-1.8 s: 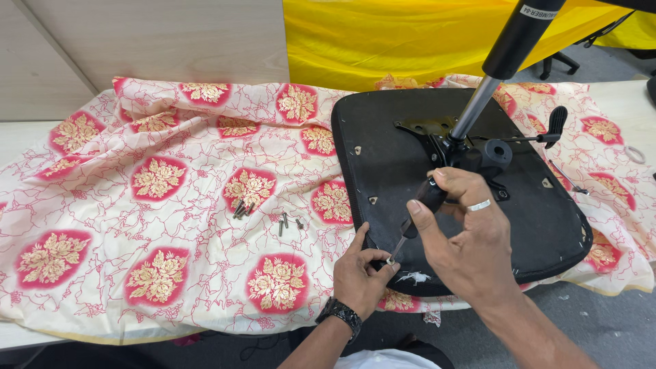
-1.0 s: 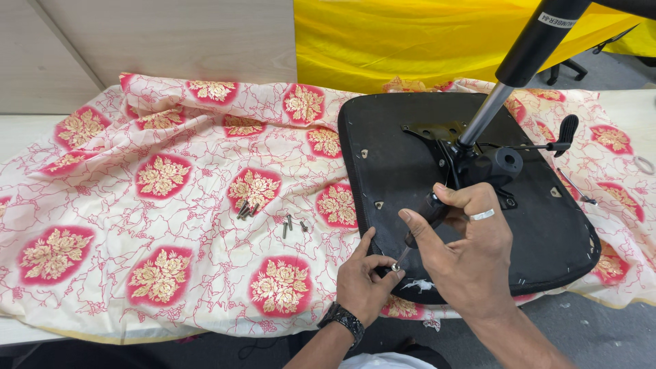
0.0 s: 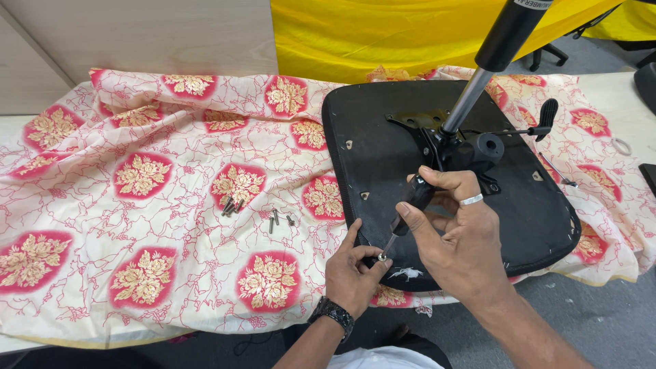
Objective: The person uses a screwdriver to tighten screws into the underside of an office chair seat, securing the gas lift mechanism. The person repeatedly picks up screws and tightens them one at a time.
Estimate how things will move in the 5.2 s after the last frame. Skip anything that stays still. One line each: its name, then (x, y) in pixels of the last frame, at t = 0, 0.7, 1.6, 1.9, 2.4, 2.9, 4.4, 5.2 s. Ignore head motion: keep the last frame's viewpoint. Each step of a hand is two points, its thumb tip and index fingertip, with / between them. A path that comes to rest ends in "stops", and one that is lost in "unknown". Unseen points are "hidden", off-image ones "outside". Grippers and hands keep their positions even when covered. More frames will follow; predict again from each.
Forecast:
black-handled screwdriver: (410, 208) (403, 209) (413, 209) (417, 210) (420, 212) (438, 215) (452, 224) (440, 219)
left hand: (386, 265)/(369, 237) (388, 270)/(379, 252) (386, 268)/(379, 253) (386, 268)/(379, 256) (388, 267)/(379, 254) (389, 269)/(378, 258) stops
right hand: (402, 209)/(422, 177) (398, 207)/(411, 183) (420, 199)/(420, 170) (413, 203)/(426, 169) (416, 202)/(414, 170) (436, 200)/(432, 170) (437, 211)/(439, 174) (432, 204)/(423, 171)

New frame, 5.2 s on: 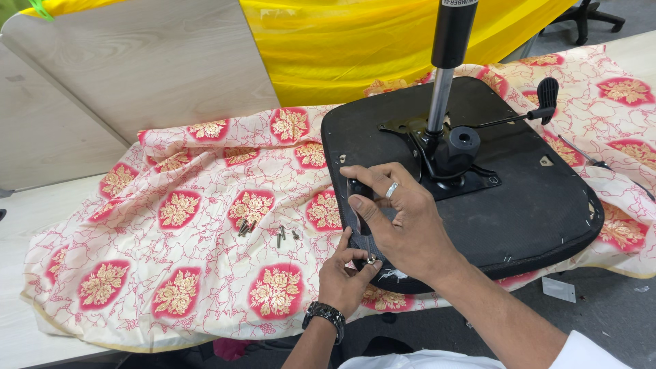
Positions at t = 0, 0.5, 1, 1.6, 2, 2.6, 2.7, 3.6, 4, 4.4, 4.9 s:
right hand: (349, 201)/(343, 173) (341, 207)/(339, 177) (350, 199)/(346, 169) (359, 193)/(350, 170) (356, 202)/(352, 173) (353, 208)/(357, 175) (357, 204)/(357, 171) (362, 197)/(360, 164) (352, 208)/(351, 176) (359, 200)/(359, 170) (360, 202)/(362, 169)

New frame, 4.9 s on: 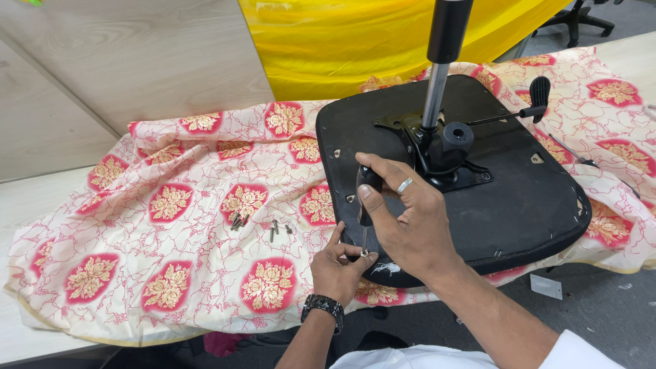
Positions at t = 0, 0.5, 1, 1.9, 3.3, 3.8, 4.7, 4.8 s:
right hand: (357, 193)/(359, 161) (351, 200)/(354, 159) (355, 191)/(353, 165) (347, 190)/(348, 163) (345, 185)/(346, 157) (352, 181)/(351, 155) (347, 186)/(349, 157) (343, 188)/(348, 157)

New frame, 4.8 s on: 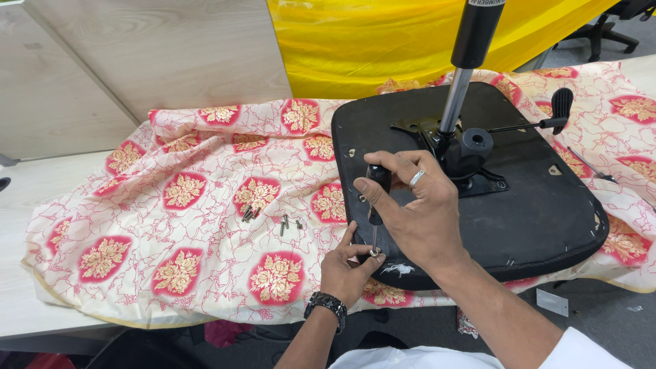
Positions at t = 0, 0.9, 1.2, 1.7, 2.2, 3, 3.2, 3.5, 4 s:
black-handled screwdriver: (376, 202) (414, 168) (422, 197) (408, 219) (404, 215) (402, 214) (400, 213) (398, 216) (403, 218)
left hand: (379, 261)/(374, 250) (381, 256)/(372, 253) (378, 257)/(371, 250) (378, 249)/(369, 244) (377, 246)/(372, 239) (379, 246)/(372, 241) (379, 247)/(371, 241) (379, 252)/(368, 244) (379, 255)/(374, 249)
right hand: (360, 184)/(367, 154) (415, 136)/(427, 109) (426, 153)/(424, 137) (392, 222)/(399, 211) (392, 217)/(399, 208) (389, 213)/(398, 206) (386, 212)/(397, 207) (384, 214)/(396, 208) (389, 219)/(399, 212)

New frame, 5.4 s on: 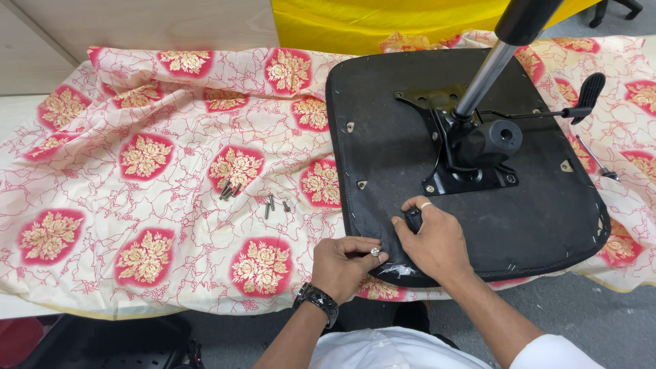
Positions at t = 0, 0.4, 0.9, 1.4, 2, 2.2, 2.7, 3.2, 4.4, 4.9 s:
black-handled screwdriver: (413, 219) (412, 219) (415, 218) (413, 219) (413, 217) (412, 217) (408, 215) (403, 212) stops
silver-headed screw: (375, 252) (373, 251) (375, 250) (375, 251) (372, 252) (376, 245) (298, 216) (178, 203) (140, 174) (140, 174)
silver-headed screw: (237, 190) (237, 190) (237, 190) (237, 190) (237, 190) (237, 190) (237, 190) (237, 190) (227, 185) (256, 186)
left hand: (383, 258)/(378, 249) (384, 260)/(374, 246) (386, 257)/(375, 247) (384, 257)/(377, 247) (379, 255)/(382, 242) (385, 249)/(377, 238) (314, 216)/(305, 210) (196, 207)/(181, 200) (235, 183)/(231, 182) (262, 189)/(259, 181)
right hand: (396, 221)/(408, 211) (395, 221)/(406, 211) (397, 220)/(408, 212) (397, 220)/(408, 211) (396, 219)/(408, 210) (396, 218)/(407, 209) (393, 217)/(405, 208) (386, 212)/(408, 210) stops

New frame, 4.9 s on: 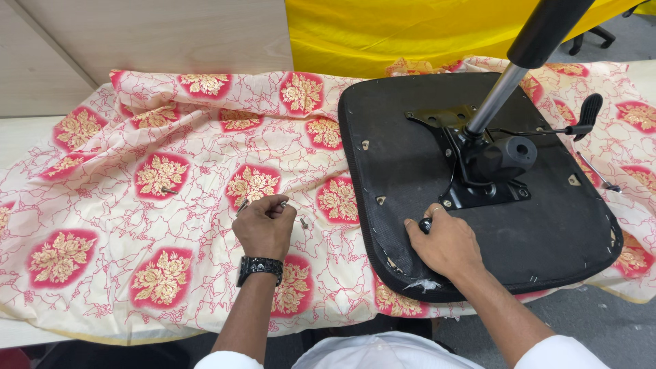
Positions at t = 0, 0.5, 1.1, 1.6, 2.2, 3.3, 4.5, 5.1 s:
silver-headed screw: (282, 203) (290, 203) (283, 215) (273, 216) (297, 200) (273, 190) hidden (283, 189)
left hand: (287, 206)/(283, 198) (295, 205)/(290, 196) (283, 217)/(276, 212) (288, 217)/(272, 212) (299, 203)/(294, 201) (282, 191)/(273, 189) (289, 224)/(280, 219) (285, 193)/(280, 181)
right hand: (408, 225)/(429, 228) (413, 238)/(427, 219) (416, 242)/(429, 223) (413, 239)/(430, 222) (411, 235)/(428, 224) stops

